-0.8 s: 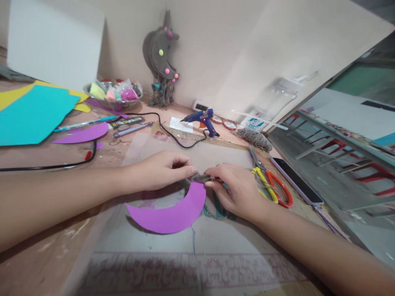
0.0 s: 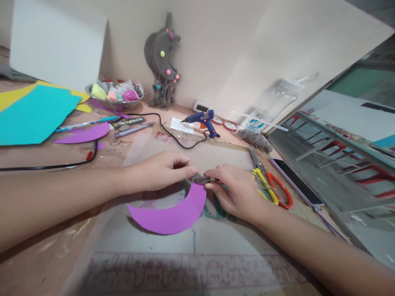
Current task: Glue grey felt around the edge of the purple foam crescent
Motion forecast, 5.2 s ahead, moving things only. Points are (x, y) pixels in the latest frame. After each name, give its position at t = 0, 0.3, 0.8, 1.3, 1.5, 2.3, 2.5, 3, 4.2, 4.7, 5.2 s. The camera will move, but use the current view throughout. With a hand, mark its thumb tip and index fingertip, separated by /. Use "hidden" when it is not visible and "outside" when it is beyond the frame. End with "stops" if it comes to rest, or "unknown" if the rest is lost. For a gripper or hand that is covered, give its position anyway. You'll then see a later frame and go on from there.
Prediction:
purple foam crescent with grey-wrapped tip: (177, 218) (176, 217) (177, 218) (176, 218) (176, 218) (177, 218) (176, 218) (176, 218) (176, 217) (181, 214) (186, 209)
small pink thread snips: (209, 181) (207, 181) (210, 180) (208, 181) (208, 181) (209, 181) (207, 182) (205, 182) (204, 181) (223, 176) (225, 181)
right hand: (207, 186)/(206, 179) (206, 185)/(206, 181) (208, 185)/(207, 179) (207, 186)/(206, 179) (206, 185)/(206, 181) (207, 187)/(206, 179) (205, 186)/(205, 180) (205, 185)/(204, 180) (204, 184)/(206, 182) (207, 183)/(209, 171) (207, 179)/(208, 185)

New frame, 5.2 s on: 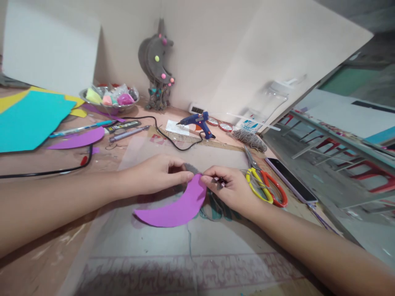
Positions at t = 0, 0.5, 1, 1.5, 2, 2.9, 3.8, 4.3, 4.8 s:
purple foam crescent with grey-wrapped tip: (181, 210) (183, 210) (184, 210) (179, 206) (179, 208) (178, 207) (178, 218) (174, 223) (174, 225)
small pink thread snips: (219, 182) (221, 181) (221, 180) (220, 182) (218, 185) (218, 183) (218, 181) (200, 181) (198, 182)
right hand: (202, 180)/(203, 186) (204, 179)/(205, 185) (205, 178)/(206, 184) (203, 180)/(206, 187) (201, 181)/(205, 189) (201, 180)/(205, 188) (200, 181)/(203, 179) (200, 186)/(198, 180) (197, 188)/(197, 181)

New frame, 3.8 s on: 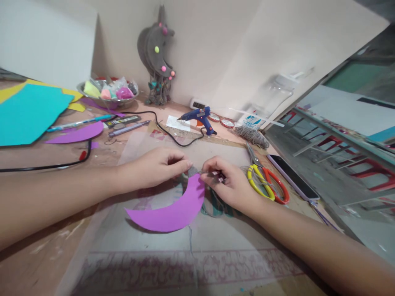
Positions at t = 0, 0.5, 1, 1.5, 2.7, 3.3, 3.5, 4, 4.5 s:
purple foam crescent with grey-wrapped tip: (179, 214) (175, 218) (174, 220) (174, 218) (193, 201) (215, 162) (216, 164) (214, 192) (211, 202)
small pink thread snips: (220, 177) (201, 177) (199, 178) (199, 179) (209, 230) (245, 173) (253, 182) (235, 150) (222, 168)
grey yarn strand: (210, 213) (209, 213) (209, 213) (209, 214) hidden (202, 205) (203, 205) (201, 210) hidden
left hand: (192, 165)/(179, 177) (190, 166)/(177, 177) (190, 168)/(177, 180) (189, 168)/(177, 179) (188, 152)/(171, 168) (192, 152)/(181, 164) (188, 150)/(181, 162) (193, 164)/(180, 177) (193, 166)/(184, 177)
right hand: (202, 177)/(204, 175) (201, 182)/(200, 176) (198, 184)/(199, 176) (198, 184)/(199, 176) (204, 210)/(188, 188) (225, 163)/(222, 147) (251, 178)/(233, 145) (244, 136)/(218, 143) (205, 172)/(207, 170)

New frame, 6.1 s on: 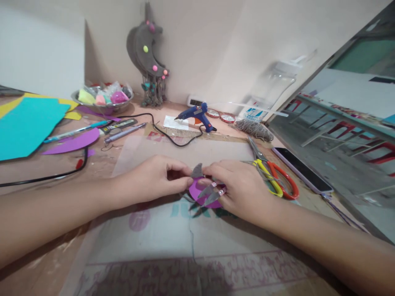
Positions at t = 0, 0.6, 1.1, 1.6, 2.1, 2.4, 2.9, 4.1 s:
purple foam crescent with grey-wrapped tip: (201, 193) (198, 207) (202, 198) (201, 197) (200, 197) (200, 197) (201, 195) (213, 161)
small pink thread snips: (212, 193) (210, 199) hidden hidden hidden hidden hidden (232, 144)
grey yarn strand: (188, 200) (191, 206) (194, 211) (194, 210) (195, 211) (195, 211) (195, 211) (206, 209)
left hand: (192, 181)/(187, 188) (194, 181)/(181, 191) (191, 170)/(180, 184) (191, 170)/(180, 183) (191, 170)/(181, 184) (191, 171)/(181, 184) (190, 168)/(178, 182) (188, 156)/(181, 166)
right hand: (201, 182)/(202, 178) (197, 192)/(201, 192) (205, 182)/(201, 174) (204, 183)/(202, 174) (203, 184)/(202, 176) (202, 184)/(202, 176) (204, 182)/(203, 175) (232, 136)/(229, 151)

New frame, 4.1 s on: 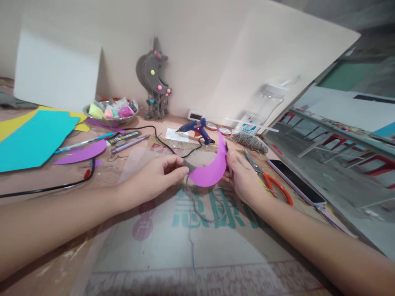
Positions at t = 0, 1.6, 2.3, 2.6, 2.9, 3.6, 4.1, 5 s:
purple foam crescent with grey-wrapped tip: (212, 173) (215, 174) (200, 159) (197, 164) stops
small pink thread snips: (227, 160) (215, 167) stops
blue hot glue gun: (196, 128) (202, 123) (232, 176) (226, 179) stops
grey yarn strand: (206, 219) (201, 214) (199, 209) stops
left hand: (189, 169)/(182, 178) (193, 170)/(182, 174) (182, 160)/(174, 169) (182, 161)/(172, 170) (182, 162)/(173, 171) stops
right hand: (228, 150)/(226, 164) (199, 131)/(200, 133) (222, 186)/(217, 189) (216, 187)/(218, 194) (215, 189)/(219, 193) stops

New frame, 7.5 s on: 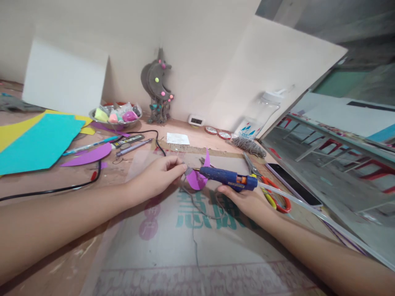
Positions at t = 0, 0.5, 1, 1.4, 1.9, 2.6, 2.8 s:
purple foam crescent with grey-wrapped tip: (199, 178) (207, 172) (208, 173) (203, 156) (201, 152) (204, 186) (208, 184)
blue hot glue gun: (228, 178) (260, 131) (195, 128) (192, 129) stops
grey yarn strand: (202, 211) (204, 211) (202, 209) (201, 205) (188, 181) (195, 171) (206, 167)
left hand: (187, 166)/(179, 177) (188, 163)/(179, 175) (188, 162)/(180, 175) (185, 154)/(180, 165) (182, 153)/(180, 164) (192, 172)/(187, 181) (189, 171)/(183, 181)
right hand: (217, 184)/(216, 187) (250, 143)/(238, 151) (192, 135)/(196, 138) (218, 138)/(214, 142) (183, 190)/(174, 172) (201, 166)/(195, 172) (211, 161)/(212, 167)

